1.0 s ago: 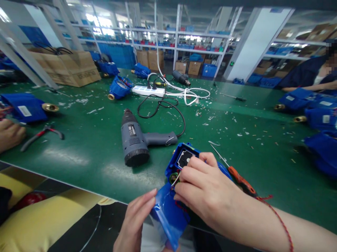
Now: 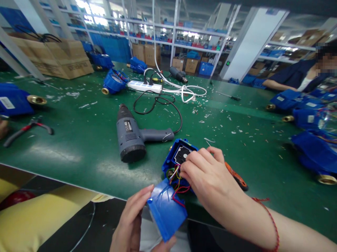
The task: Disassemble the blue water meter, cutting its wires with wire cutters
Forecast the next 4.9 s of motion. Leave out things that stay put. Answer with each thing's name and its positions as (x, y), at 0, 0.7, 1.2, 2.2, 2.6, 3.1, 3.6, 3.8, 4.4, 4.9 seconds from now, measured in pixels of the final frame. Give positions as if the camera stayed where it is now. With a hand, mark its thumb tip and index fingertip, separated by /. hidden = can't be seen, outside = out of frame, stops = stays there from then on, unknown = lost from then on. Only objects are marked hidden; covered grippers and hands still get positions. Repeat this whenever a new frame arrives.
blue plastic meter cover module with wires: (166, 209) (166, 212) (167, 210) (168, 209) (166, 210) (168, 213) (170, 216) (170, 214) stops
left hand: (166, 227)/(148, 196) (163, 219)/(146, 199) (166, 220)/(148, 196) (168, 219)/(148, 196) (171, 219)/(148, 193) (167, 221)/(158, 213) (169, 220)/(165, 217) (168, 221)/(163, 210) (166, 222)/(161, 208) (170, 223)/(157, 205)
right hand: (182, 172)/(181, 176) (172, 178)/(177, 186) (181, 194)/(178, 196) (190, 205)/(190, 203) (196, 198)/(201, 209) (186, 201)/(184, 201) (196, 202)/(190, 209) (189, 203)/(186, 205) (187, 202)/(180, 204) (186, 201)/(182, 205)

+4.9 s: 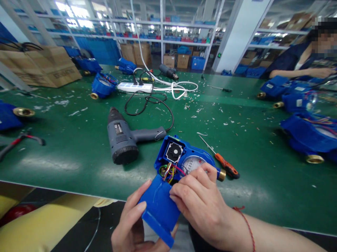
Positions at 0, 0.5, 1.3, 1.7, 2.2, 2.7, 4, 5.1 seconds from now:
blue plastic meter cover module with wires: (160, 209) (156, 204) (156, 209) (147, 206) (145, 204) (154, 197) (158, 196) (158, 200)
blue water meter body: (185, 160) (185, 160) (185, 160) (185, 160) (186, 160) (187, 151) stops
left hand: (164, 216)/(146, 201) (163, 216)/(140, 194) (164, 211)/(141, 183) (162, 211)/(146, 199) (159, 209)/(138, 196) (161, 203)/(147, 191) (169, 200)/(152, 189) (163, 202)/(155, 192)
right hand: (174, 194)/(172, 198) (181, 188)/(171, 189) (169, 193)/(176, 197) (187, 205)/(174, 199) (190, 171)/(188, 151) (185, 175)/(174, 167) (176, 174)/(178, 177) (170, 176)/(166, 178)

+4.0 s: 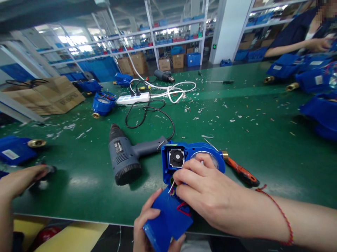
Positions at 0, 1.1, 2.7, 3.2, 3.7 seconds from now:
left hand: (179, 223)/(159, 212) (173, 226)/(162, 216) unknown
right hand: (180, 197)/(184, 198) (173, 203)/(169, 203) (174, 194)/(183, 201) (182, 192)/(186, 204) (172, 203)/(179, 202)

